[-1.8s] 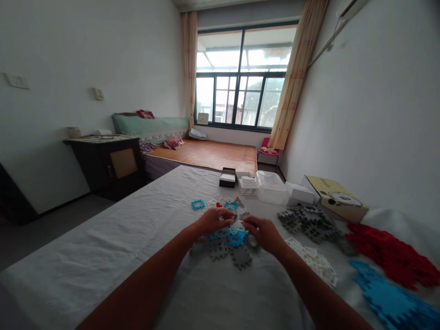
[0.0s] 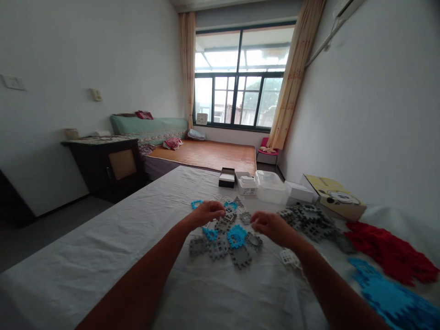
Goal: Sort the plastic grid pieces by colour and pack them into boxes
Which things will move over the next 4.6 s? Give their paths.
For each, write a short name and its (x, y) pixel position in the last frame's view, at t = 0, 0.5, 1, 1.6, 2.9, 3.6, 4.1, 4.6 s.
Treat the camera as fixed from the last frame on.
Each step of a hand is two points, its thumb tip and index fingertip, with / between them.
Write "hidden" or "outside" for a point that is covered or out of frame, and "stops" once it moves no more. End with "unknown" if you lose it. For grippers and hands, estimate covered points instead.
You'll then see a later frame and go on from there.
white grid piece: hidden (211, 218) (239, 220) (272, 232) hidden hidden hidden hidden
left hand: (225, 214)/(225, 215) (212, 221)/(211, 215) (238, 228)/(235, 225) (202, 228)/(205, 223) unknown
right hand: (255, 229)/(252, 229) (269, 235)/(267, 237) (245, 225)/(242, 224) (269, 230)/(267, 232) (262, 240)/(259, 241) (244, 228)/(240, 228) (235, 230)/(230, 223) (234, 224)/(234, 223)

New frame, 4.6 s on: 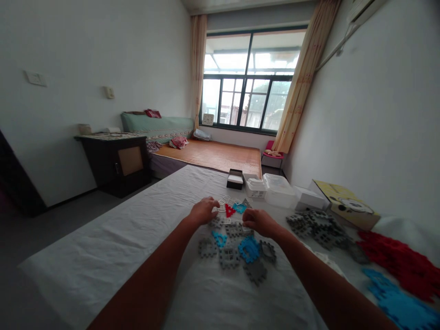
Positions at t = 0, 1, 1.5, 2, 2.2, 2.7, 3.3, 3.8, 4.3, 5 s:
grey triangle piece: (246, 204) (246, 204) (246, 204) (247, 204) (250, 204) (294, 223) hidden hidden hidden hidden
white grid piece: (218, 209) (257, 232) (277, 228) hidden hidden hidden hidden hidden hidden hidden
left hand: (218, 216)/(220, 212) (253, 228)/(253, 230) (219, 201)/(221, 203) (219, 205)/(221, 207) stops
right hand: (245, 226)/(244, 224) (263, 235)/(262, 232) (274, 224)/(272, 225) (247, 213)/(253, 213) (252, 209)/(253, 206) (292, 223)/(292, 227) (242, 213)/(245, 217) (237, 214)/(241, 213) (287, 228)/(287, 229) (250, 201)/(248, 197)

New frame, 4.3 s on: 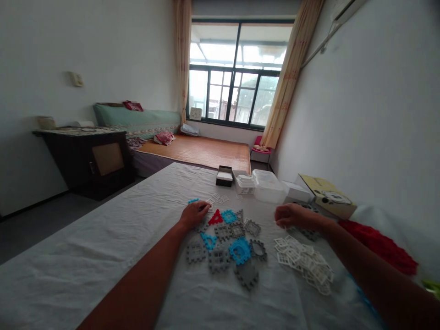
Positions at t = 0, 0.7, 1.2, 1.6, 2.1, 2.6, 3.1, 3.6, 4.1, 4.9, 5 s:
blue square frame piece: (194, 203) (194, 203) (194, 203) (194, 203) (194, 203) (194, 203) (199, 205) (205, 207) (210, 209) stops
white grid piece: hidden hidden hidden hidden (249, 221) (284, 243) hidden hidden hidden hidden hidden
white grid piece: hidden hidden hidden hidden hidden hidden (209, 206) (211, 204) (230, 207) hidden hidden
left hand: (210, 207)/(212, 208) (208, 205)/(211, 207) (209, 206)/(211, 208) (210, 207)/(211, 208) (209, 207)/(211, 208) (210, 207)/(211, 207) (204, 202)/(207, 202) (199, 199)/(202, 197) (210, 208)/(214, 208) stops
right hand: (277, 225)/(277, 226) (240, 198)/(238, 195) (262, 206)/(258, 208) (265, 227)/(262, 225) (248, 227)/(249, 220) (290, 240)/(291, 244) (238, 212)/(234, 212) (215, 209)/(211, 202) (237, 209)/(236, 204) (264, 215)/(263, 217) (248, 213)/(244, 212)

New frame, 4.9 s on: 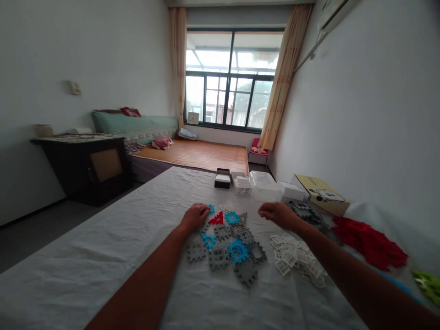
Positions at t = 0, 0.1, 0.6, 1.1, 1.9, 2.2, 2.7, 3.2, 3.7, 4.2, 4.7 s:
white grid piece: hidden hidden hidden hidden hidden (227, 210) (227, 207) (267, 224) hidden hidden hidden
right hand: (261, 214)/(259, 216) (245, 212)/(241, 211) (225, 210)/(224, 207) (242, 202)/(241, 201) (274, 239)/(270, 232) (234, 209)/(232, 210) (228, 208)/(228, 204) (269, 224)/(270, 225) (240, 212)/(236, 209) (244, 208)/(243, 207) (261, 217)/(261, 221)

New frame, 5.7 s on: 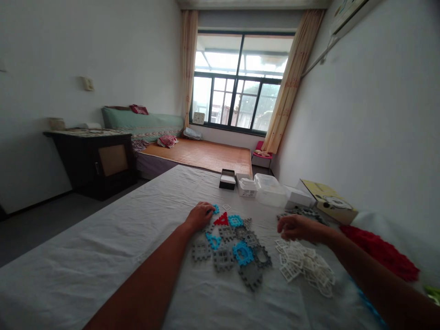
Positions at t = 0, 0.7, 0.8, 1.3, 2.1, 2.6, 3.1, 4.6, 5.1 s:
grey square piece with round hole: (261, 257) (261, 257) (261, 257) (261, 257) (263, 255) (293, 218) hidden hidden hidden
grey square frame piece: hidden hidden hidden hidden hidden (249, 273) (249, 273) (254, 261) (263, 256)
white grid piece: (225, 208) (224, 207) (224, 206) (284, 243) hidden hidden hidden hidden hidden
right hand: (283, 237)/(280, 237) (226, 209)/(224, 205) (226, 209)/(225, 204) (288, 234)/(285, 237) (272, 266)/(267, 254) (297, 223)/(294, 221) (259, 249)/(247, 241) (263, 275)/(250, 239) (276, 269)/(263, 252)

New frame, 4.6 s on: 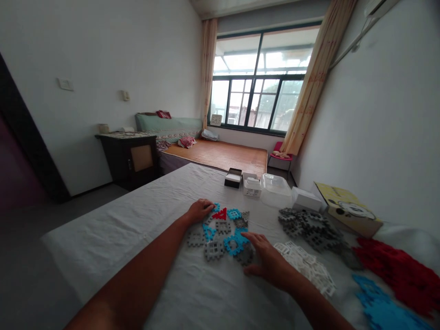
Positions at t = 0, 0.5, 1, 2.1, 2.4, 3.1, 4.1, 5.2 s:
blue square piece with round hole: (232, 245) (232, 245) (232, 245) (238, 246) (255, 231) (297, 217) stops
grey square window piece: (213, 250) (213, 250) (213, 250) (213, 250) (213, 250) (213, 250) (223, 260) (298, 222)
grey square frame piece: (245, 257) (254, 253) (293, 222) hidden hidden hidden hidden hidden
right hand: (249, 270)/(241, 235) (262, 266)/(252, 248) (295, 220)/(296, 212) (243, 261)/(240, 256) (258, 240)/(257, 223) (295, 220)/(293, 210) (224, 281)/(224, 264) (298, 223)/(297, 211)

